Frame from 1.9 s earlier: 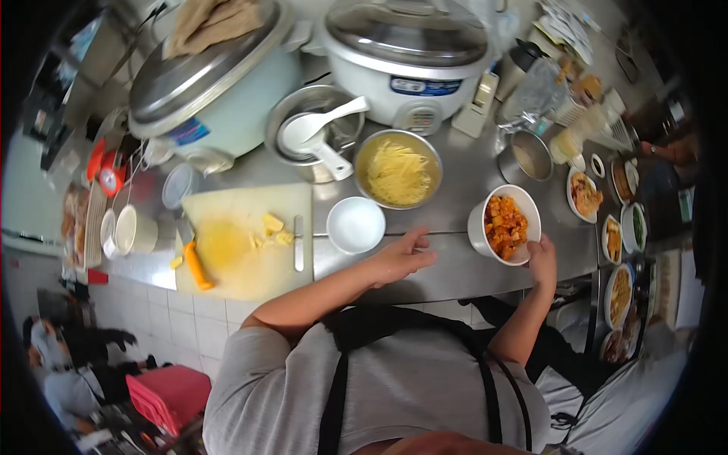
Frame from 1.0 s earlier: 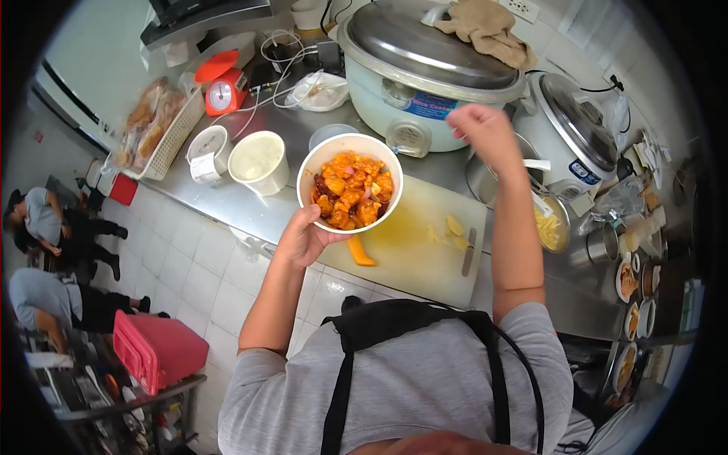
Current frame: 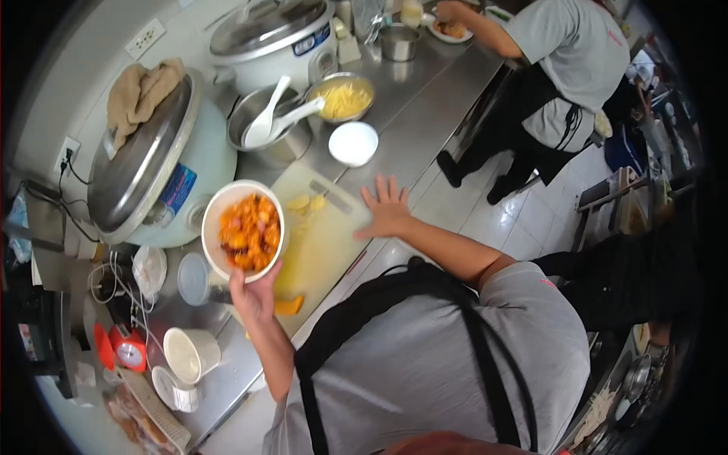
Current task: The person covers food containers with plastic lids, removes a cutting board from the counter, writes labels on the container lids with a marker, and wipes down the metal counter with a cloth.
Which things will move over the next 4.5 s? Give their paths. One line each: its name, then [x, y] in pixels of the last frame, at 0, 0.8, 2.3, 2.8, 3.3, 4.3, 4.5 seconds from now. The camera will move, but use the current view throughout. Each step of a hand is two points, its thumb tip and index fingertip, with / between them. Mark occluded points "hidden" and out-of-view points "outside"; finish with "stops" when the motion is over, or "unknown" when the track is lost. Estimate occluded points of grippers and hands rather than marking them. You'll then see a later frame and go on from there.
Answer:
paper bowl of orange chicken: [245, 231] [399, 185] [532, 172] [538, 160] [534, 165] [321, 383] [266, 382]
clear plastic lid: hidden hidden hidden hidden [545, 158] [304, 235] [268, 232]
left hand: [238, 270]/[237, 244] [370, 191]/[393, 184] [533, 165]/[522, 160] [542, 157]/[526, 153] [538, 165]/[516, 161] [347, 398]/[325, 384] [283, 397]/[273, 386]
right hand: [359, 237]/[364, 189] [464, 163]/[440, 158] [570, 140]/[566, 143] [554, 138]/[552, 141] [562, 153]/[557, 155] [316, 210]/[299, 199] [270, 211]/[259, 199]

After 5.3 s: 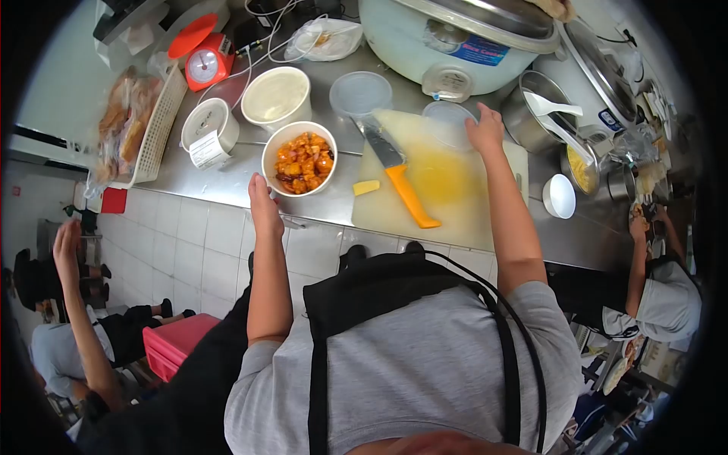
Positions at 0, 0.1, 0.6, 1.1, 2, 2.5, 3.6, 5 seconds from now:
orange-handled knife: [395, 169] [395, 169] [395, 168] [394, 168] [394, 168] [394, 168] [394, 168] [542, 270]
small white bowl: [559, 196] [559, 196] [559, 196] [561, 199] [600, 187] [602, 179] stops
metal bowl of shredded ginger: [581, 168] [581, 168] [581, 168] [581, 168] [581, 168] [572, 178] [349, 72] [349, 72]
left hand: [257, 178]/[260, 174] [252, 178]/[253, 173] [264, 148]/[266, 146] [236, 149]/[234, 144] [479, 142]/[475, 131] [505, 170]/[502, 157] [335, 216]/[334, 194] [515, 195]/[514, 189]
right hand: [470, 117]/[479, 104] [446, 119]/[451, 110] [398, 182]/[408, 175] [550, 208]/[557, 210] [601, 199]/[597, 199] [583, 203]/[577, 204] [381, 144]/[407, 132] [542, 310]/[546, 298]

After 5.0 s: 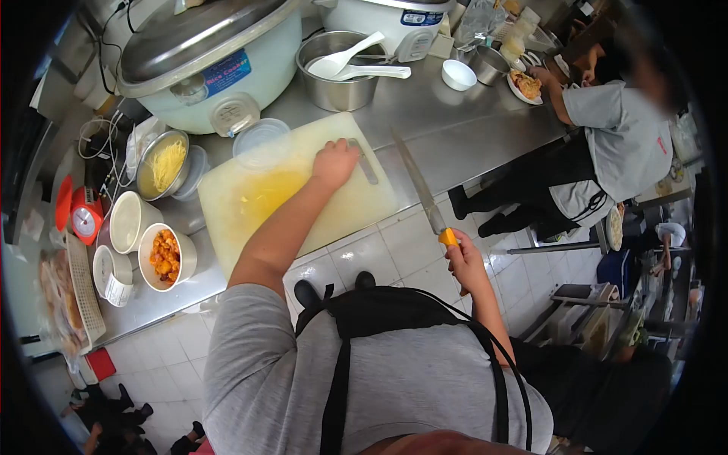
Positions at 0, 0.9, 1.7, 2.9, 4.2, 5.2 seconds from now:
orange-handled knife: [430, 207] [368, 190] [282, 215] [374, 450] outside outside
ginger scraps: [340, 154] [178, 238] [139, 270] [449, 288] [541, 370] [593, 269]
left hand: [354, 160]/[350, 156] [160, 221]/[164, 221] [119, 257]/[122, 254] [476, 276]/[474, 282] [557, 362]/[557, 365] [599, 265]/[599, 268]
right hand: [452, 246]/[451, 231] [401, 239]/[398, 217] [329, 255]/[316, 238] [375, 444]/[375, 447] outside [625, 332]/[628, 329]

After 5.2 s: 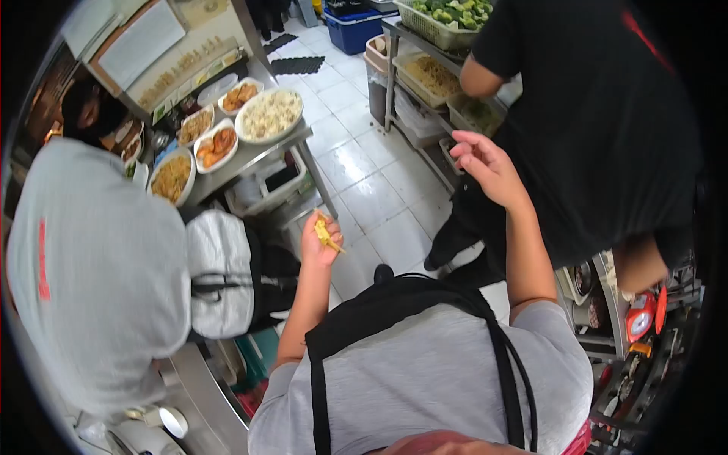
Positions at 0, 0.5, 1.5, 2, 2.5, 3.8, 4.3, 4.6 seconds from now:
orange-handled knife: [639, 349] [639, 349] [639, 349] [639, 349] [639, 349] [650, 360] [640, 396] [628, 394]
ginger scraps: [325, 234] [356, 94] hidden hidden hidden hidden hidden hidden
cream cloth: [624, 278] [624, 278] [624, 278] [624, 278] [624, 278] [628, 275] [615, 363] [609, 399]
left hand: [316, 212]/[321, 215] [349, 85]/[352, 86] [386, 48]/[385, 50] [413, 100]/[415, 94] [484, 206]/[490, 206] [637, 291]/[640, 284] [631, 353]/[630, 355] [622, 386]/[622, 390]
right hand: [464, 159]/[456, 138] [449, 142]/[446, 138] [469, 136]/[469, 143] [459, 203]/[459, 209] [447, 357]/[444, 357] [652, 364]/[655, 361] [629, 422]/[634, 419] [610, 425]/[615, 421]

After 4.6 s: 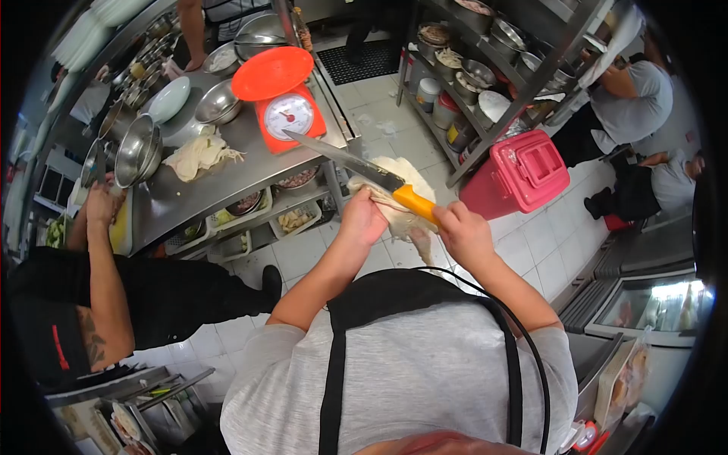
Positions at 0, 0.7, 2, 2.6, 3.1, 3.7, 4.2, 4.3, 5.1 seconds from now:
orange-handled knife: [381, 179] [424, 178] [340, 95] [370, 156] hidden hidden hidden hidden hidden
cream cloth: [400, 199] [422, 202] [220, 158] hidden hidden hidden hidden hidden hidden
left hand: [371, 182]/[387, 173] [384, 175]/[404, 167] [225, 157]/[216, 142] [400, 244]/[409, 247] [501, 430]/[489, 429] outside outside outside outside
right hand: [445, 223]/[440, 212] [470, 232]/[468, 222] [347, 107]/[362, 101] [431, 329]/[434, 328] outside outside outside unknown

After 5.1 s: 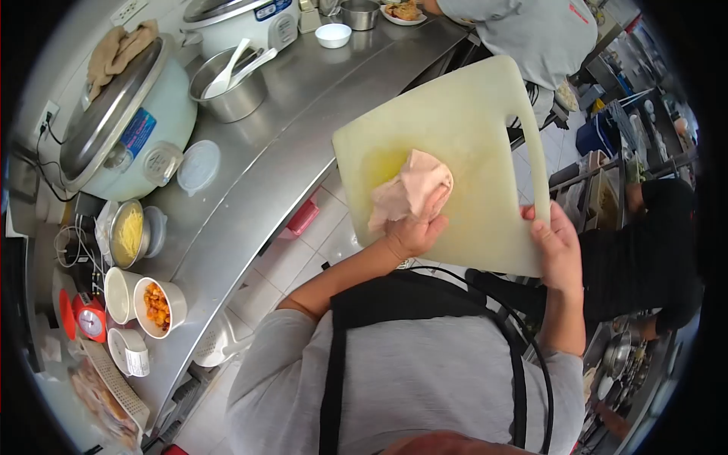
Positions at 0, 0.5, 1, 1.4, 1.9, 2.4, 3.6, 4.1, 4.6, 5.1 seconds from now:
clear plastic lid: [199, 166] [199, 166] [199, 166] [199, 166] [199, 166] [199, 166] [199, 166] [185, 189] [173, 277] [176, 225]
white cutting board with yellow stain: [444, 171] [529, 192] [462, 129] [427, 121] [401, 94] hidden hidden hidden hidden hidden
pink cloth: [411, 191] [381, 211] hidden hidden hidden hidden [274, 295] [288, 53] [190, 139] [247, 204]
left hand: [441, 205]/[437, 188] [379, 196]/[372, 199] [382, 122]/[381, 120] [377, 112]/[374, 112] [360, 141]/[357, 142] [364, 142]/[359, 143] [199, 186]/[188, 178] [194, 196]/[190, 197] [198, 282]/[200, 286] [196, 227]/[194, 231]
right hand: [535, 221]/[529, 215] [552, 235]/[551, 231] [476, 158]/[475, 157] [456, 141]/[454, 140] [390, 101]/[398, 103] [371, 109]/[378, 98] [268, 280]/[261, 284] [279, 70]/[281, 62] [200, 150]/[196, 154] [265, 209]/[259, 210]

